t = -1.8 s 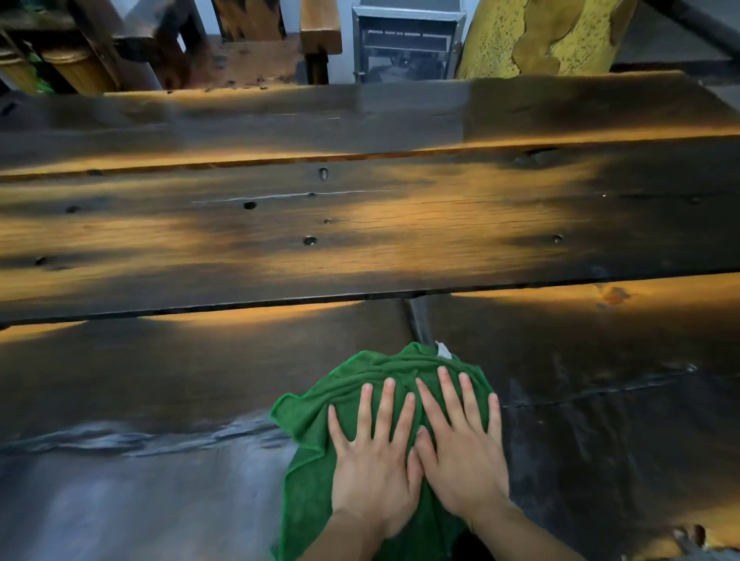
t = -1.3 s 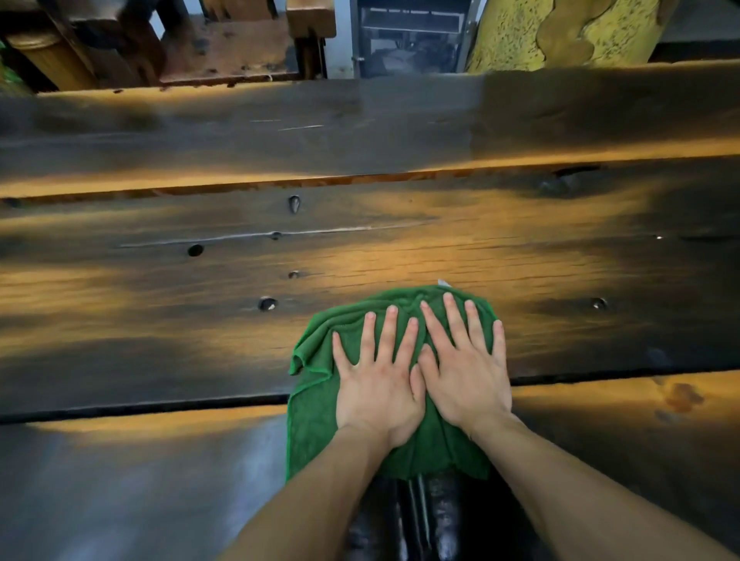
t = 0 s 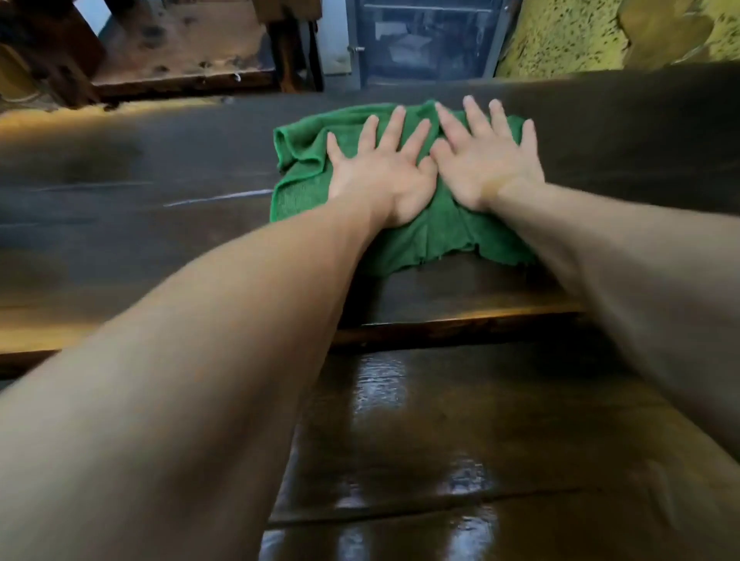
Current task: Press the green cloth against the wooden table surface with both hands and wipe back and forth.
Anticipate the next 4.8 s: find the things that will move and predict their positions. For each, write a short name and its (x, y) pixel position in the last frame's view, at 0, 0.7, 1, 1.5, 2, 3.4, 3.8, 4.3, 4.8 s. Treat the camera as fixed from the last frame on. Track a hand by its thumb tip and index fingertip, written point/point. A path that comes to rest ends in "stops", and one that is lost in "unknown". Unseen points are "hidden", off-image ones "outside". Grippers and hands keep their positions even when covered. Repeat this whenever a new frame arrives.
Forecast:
green cloth: (402, 185) (412, 121) (418, 165) (487, 532) outside hidden outside outside (601, 325)
left hand: (426, 155)/(423, 120) (439, 107)/(429, 78) (450, 149)/(437, 116) outside/(522, 479) outside unknown
right hand: (439, 141)/(441, 105) (446, 97)/(445, 69) (458, 136)/(456, 106) outside/(565, 451) unknown

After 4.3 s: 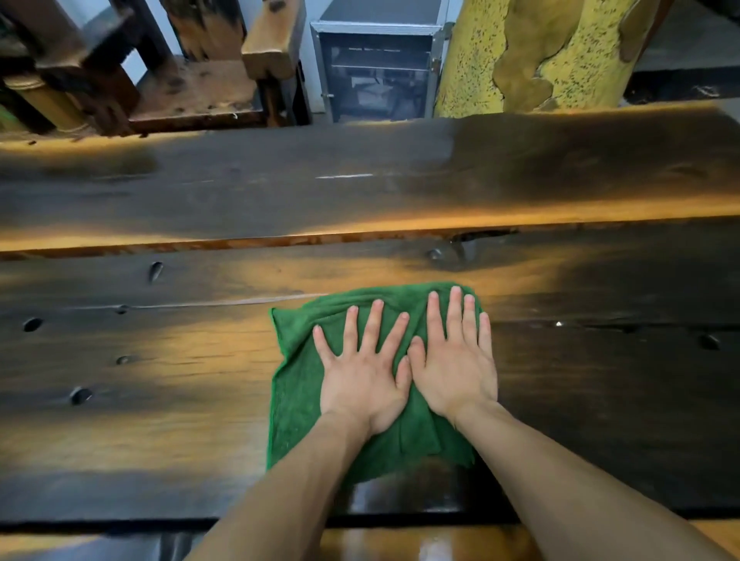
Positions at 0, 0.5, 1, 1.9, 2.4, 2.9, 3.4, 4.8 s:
green cloth: (376, 379) (382, 246) (390, 168) (404, 207) (431, 350) (442, 557) outside (540, 521)
left hand: (408, 346)/(403, 304) (405, 221)/(404, 196) (412, 146)/(410, 131) (431, 209)/(425, 185) (467, 386)/(450, 335) outside/(462, 535) outside (577, 510)/(547, 444)
right hand: (421, 327)/(441, 284) (418, 213)/(434, 183) (422, 142)/(433, 121) (440, 201)/(446, 176) (470, 362)/(475, 315) outside/(489, 491) outside (603, 480)/(601, 402)

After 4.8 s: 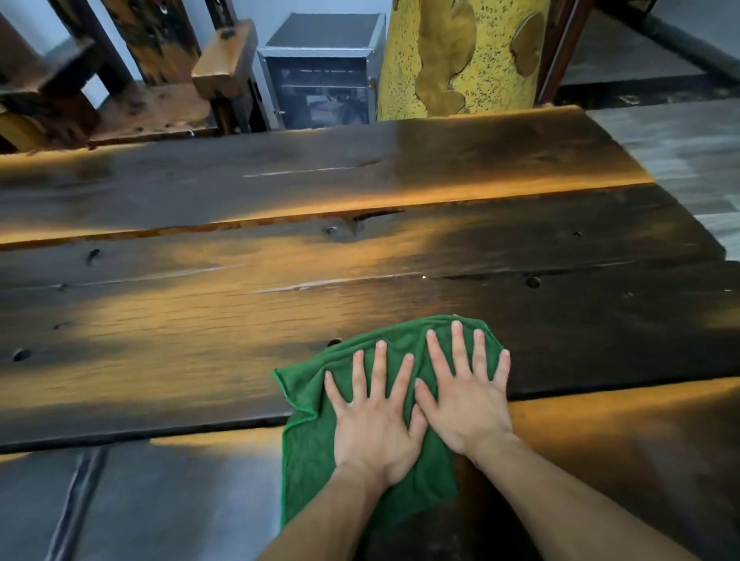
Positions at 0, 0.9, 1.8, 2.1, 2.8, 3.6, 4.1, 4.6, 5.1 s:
green cloth: (387, 416) (387, 231) (383, 141) (386, 157) (428, 264) (477, 532) outside outside (578, 511)
left hand: (418, 407)/(405, 365) (410, 210)/(404, 187) (408, 128)/(402, 117) (413, 146)/(407, 132) (460, 292)/(441, 259) outside/(501, 525) outside outside (575, 500)/(537, 430)
right hand: (423, 375)/(434, 325) (410, 200)/(421, 174) (409, 125)/(415, 107) (413, 139)/(411, 121) (453, 281)/(454, 246) outside/(518, 498) outside outside (582, 468)/(599, 408)

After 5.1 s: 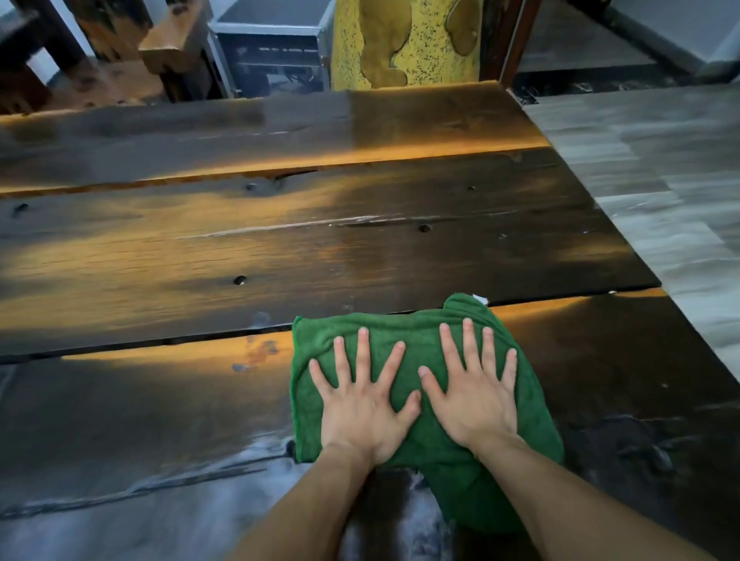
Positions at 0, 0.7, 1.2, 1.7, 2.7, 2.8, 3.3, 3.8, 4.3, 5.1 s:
green cloth: (422, 399) (417, 237) (403, 171) (395, 118) (412, 166) (420, 187) (445, 262) (484, 412) (545, 538) (542, 398)
left hand: (419, 389)/(399, 339) (409, 210)/(393, 186) (398, 144)/(387, 129) (392, 96)/(383, 87) (415, 170)/(401, 153) (420, 189)/(406, 170) (445, 279)/(427, 251) (484, 437)/(458, 388) outside/(506, 532) (539, 391)/(511, 352)
right hand: (427, 365)/(450, 320) (413, 198)/(427, 174) (402, 139)/(413, 122) (393, 95)/(403, 84) (416, 167)/(424, 147) (422, 186)/(430, 163) (445, 270)/(450, 238) (492, 422)/(497, 363) outside/(561, 508) (536, 361)/(537, 321)

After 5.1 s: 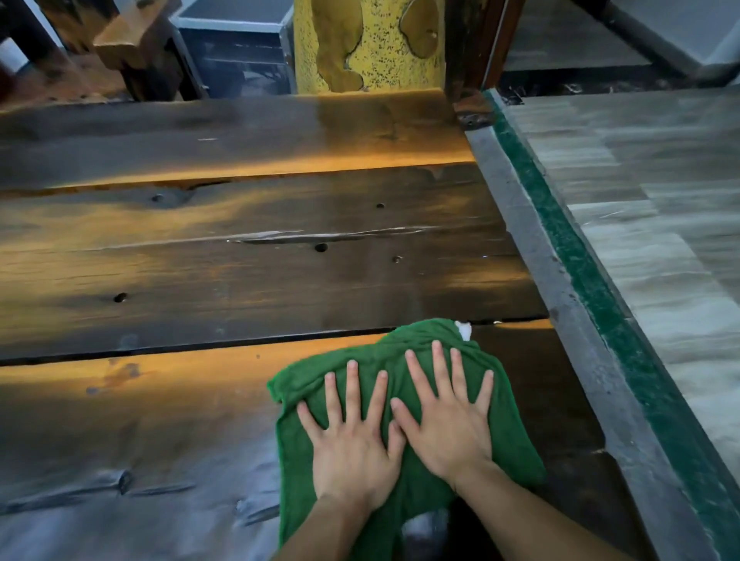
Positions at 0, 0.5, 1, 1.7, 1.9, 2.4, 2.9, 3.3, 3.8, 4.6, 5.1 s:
green cloth: (399, 430) (390, 265) (375, 184) (375, 118) (379, 115) (398, 116) (412, 168) (425, 216) (448, 291) (475, 500) (485, 557)
left hand: (397, 424)/(384, 380) (382, 239)/(371, 214) (365, 153)/(359, 136) (372, 96)/(364, 87) (378, 95)/(369, 85) (404, 103)/(393, 91) (417, 165)/(403, 145) (428, 225)/(410, 198) (455, 315)/(431, 279) (488, 551)/(453, 476) outside/(453, 532)
right hand: (396, 393)/(411, 350) (385, 229)/(395, 202) (371, 147)/(377, 129) (373, 94)/(378, 83) (382, 93)/(386, 83) (407, 99)/(411, 88) (419, 162)/(425, 142) (430, 219)/(437, 192) (457, 305)/(460, 269) (492, 528)/(499, 456) outside/(516, 517)

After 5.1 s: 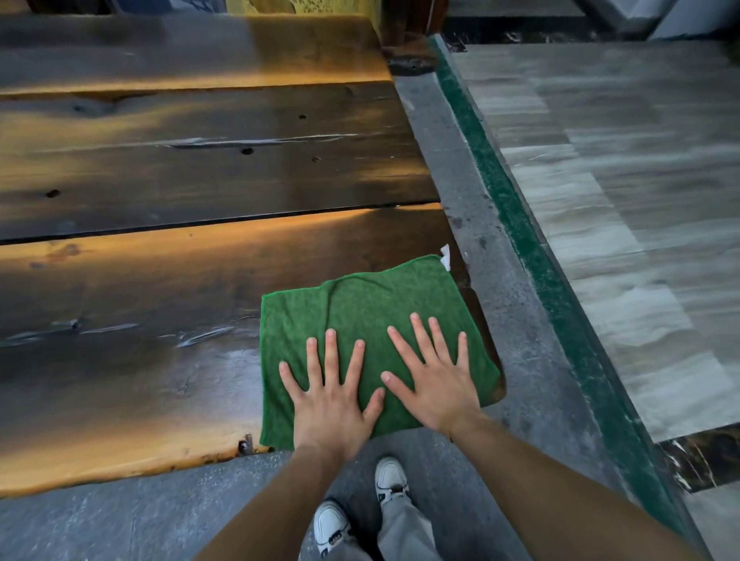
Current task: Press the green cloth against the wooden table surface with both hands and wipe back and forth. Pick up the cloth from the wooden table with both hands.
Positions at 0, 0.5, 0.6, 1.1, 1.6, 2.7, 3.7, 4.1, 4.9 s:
green cloth: (372, 353) (377, 350) (380, 347) (383, 271) (385, 264) (394, 352) (393, 351) (371, 298) outside
left hand: (379, 387)/(353, 346) (385, 378)/(362, 337) (390, 367)/(369, 326) (399, 266)/(380, 234) (406, 274)/(383, 240) (376, 374)/(365, 337) (255, 287)/(257, 289) (107, 217)/(116, 226) unknown
right hand: (386, 372)/(395, 324) (389, 363)/(395, 318) (393, 353)/(398, 310) (397, 252)/(403, 220) (405, 260)/(409, 227) (417, 344)/(422, 313) (469, 246)/(471, 247) (493, 159)/(502, 156) outside

